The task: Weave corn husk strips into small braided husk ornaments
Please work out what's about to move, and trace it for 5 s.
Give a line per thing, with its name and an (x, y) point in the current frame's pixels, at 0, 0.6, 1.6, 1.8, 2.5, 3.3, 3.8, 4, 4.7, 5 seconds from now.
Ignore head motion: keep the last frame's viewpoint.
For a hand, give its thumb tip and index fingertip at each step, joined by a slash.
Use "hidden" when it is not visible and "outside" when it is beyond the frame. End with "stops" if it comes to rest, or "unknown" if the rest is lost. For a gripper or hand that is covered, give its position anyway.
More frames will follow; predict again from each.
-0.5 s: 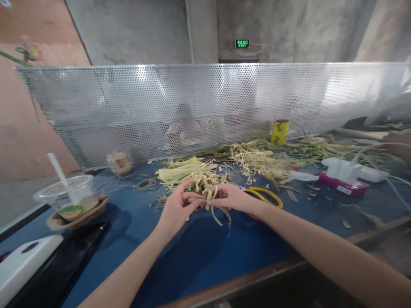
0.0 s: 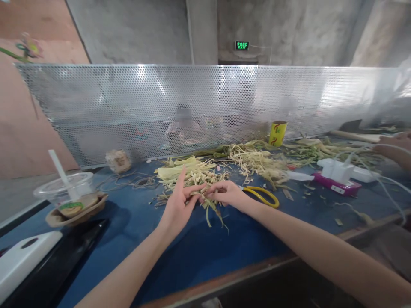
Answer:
red and yellow handled scissors: (256, 195) (256, 195) (256, 195) (247, 199) (237, 201) (229, 200) (226, 210) (234, 212) (205, 180) (203, 177)
small braided husk ornament: (205, 199) (207, 199) (204, 195) (203, 196) (199, 196) (199, 197) (200, 198) (196, 193) (197, 192) (191, 193)
left hand: (200, 194)/(183, 167) (200, 193)/(186, 168) (198, 195)/(191, 175) (195, 195)/(193, 174) (193, 191)/(174, 163) (193, 192)/(173, 162) (194, 193)/(182, 163) (189, 189)/(180, 166) (192, 189)/(164, 163) (196, 192)/(178, 164)
right hand: (206, 196)/(205, 197) (206, 197)/(206, 199) (221, 189)/(216, 181) (249, 199)/(250, 198) (246, 208)/(243, 191) (239, 205)/(233, 192) (238, 210)/(234, 203) (240, 217)/(241, 204) (190, 189)/(201, 179) (200, 185)/(203, 178)

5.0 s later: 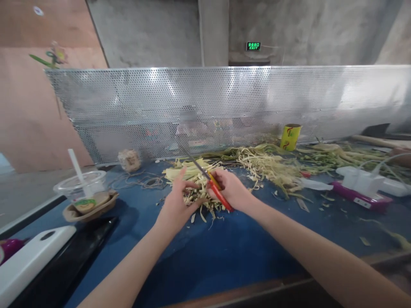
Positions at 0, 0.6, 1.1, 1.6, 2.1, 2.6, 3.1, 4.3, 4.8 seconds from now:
red and yellow handled scissors: (213, 183) (230, 178) (229, 182) (228, 191) (226, 194) (227, 196) (227, 199) (226, 199) (230, 192)
small braided husk ornament: (199, 198) (200, 205) (206, 201) (206, 200) (193, 194) (195, 196) (193, 195) (159, 236) (159, 236)
left hand: (204, 197)/(187, 167) (200, 212)/(194, 178) (200, 200)/(194, 174) (200, 195)/(183, 172) (184, 188)/(167, 164) (188, 190)/(169, 165) (187, 188)/(172, 163) (184, 183)/(174, 163) (179, 185)/(167, 183)
right hand: (208, 190)/(211, 182) (225, 182)/(228, 177) (217, 195)/(222, 189) (220, 204)/(223, 193) (226, 199)/(228, 189) (224, 200)/(229, 194) (224, 202)/(233, 203) (218, 204)/(232, 205) (223, 194)/(235, 197)

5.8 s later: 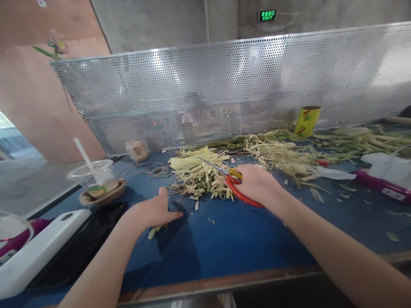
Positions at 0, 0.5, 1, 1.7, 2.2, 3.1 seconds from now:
red and yellow handled scissors: (232, 179) (232, 179) (228, 190) (228, 201) (231, 222) (235, 215)
small braided husk ornament: (157, 228) (157, 225) (157, 213) (158, 191) (177, 215) (198, 207)
left hand: (180, 213)/(166, 196) (166, 207)/(162, 198) unknown
right hand: (228, 181)/(240, 184) (228, 181)/(240, 184) (217, 201)/(229, 190) (223, 220)/(233, 214) (233, 245)/(237, 234) (235, 237)/(245, 223)

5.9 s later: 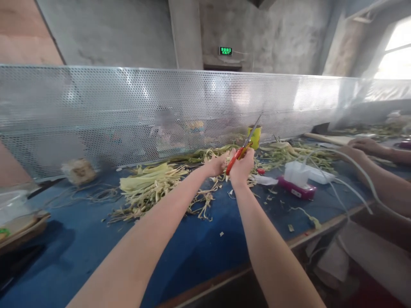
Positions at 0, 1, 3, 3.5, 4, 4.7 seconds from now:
red and yellow handled scissors: (241, 151) (231, 152) (229, 154) (224, 156) (225, 154) (206, 161)
left hand: (231, 167)/(230, 162) (206, 185)/(207, 181) unknown
right hand: (234, 149)/(239, 152) (225, 152)/(231, 154) (223, 154)/(227, 154) (220, 160)/(224, 157) (221, 158)/(224, 155) (210, 163)/(213, 161)

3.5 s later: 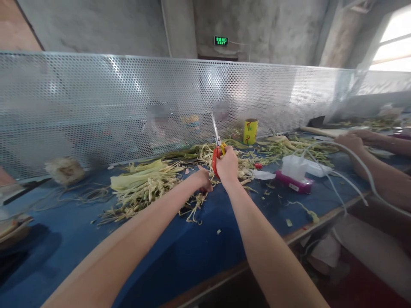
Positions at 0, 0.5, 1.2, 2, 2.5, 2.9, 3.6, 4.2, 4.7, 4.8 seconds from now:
red and yellow handled scissors: (219, 151) (220, 149) (206, 156) (196, 198) (199, 195) stops
wide pale corn husk leaf: (136, 178) (136, 178) (136, 178) (136, 178) (136, 178) (53, 198) (47, 191) (42, 185) outside outside
right hand: (216, 155)/(220, 153) (217, 154)/(220, 151) (205, 159)/(209, 157) (194, 190)/(198, 185) (138, 180)/(142, 175) (112, 186)/(116, 179) unknown

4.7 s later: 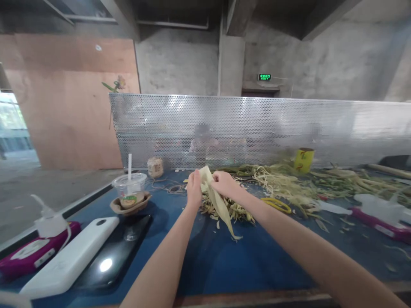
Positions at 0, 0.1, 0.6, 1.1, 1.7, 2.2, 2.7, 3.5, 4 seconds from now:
wide pale corn husk leaf: (217, 198) (222, 199) (225, 216) (221, 229) (224, 235) (223, 236) (220, 235) (218, 230) (218, 217)
left hand: (205, 173)/(201, 170) (209, 173)/(206, 169) (237, 185)/(228, 176) (232, 191)/(226, 180) (233, 198)/(228, 181) (232, 200)/(225, 183) (232, 196)/(216, 173) (233, 193)/(217, 169) (239, 192)/(213, 170)
right hand: (206, 180)/(208, 177) (214, 184)/(215, 186) (238, 184)/(240, 189) (233, 191)/(236, 196) (237, 198)/(242, 201) (234, 197)/(236, 203) (235, 194)/(240, 201) (234, 189)/(238, 195) (239, 183)/(241, 189)

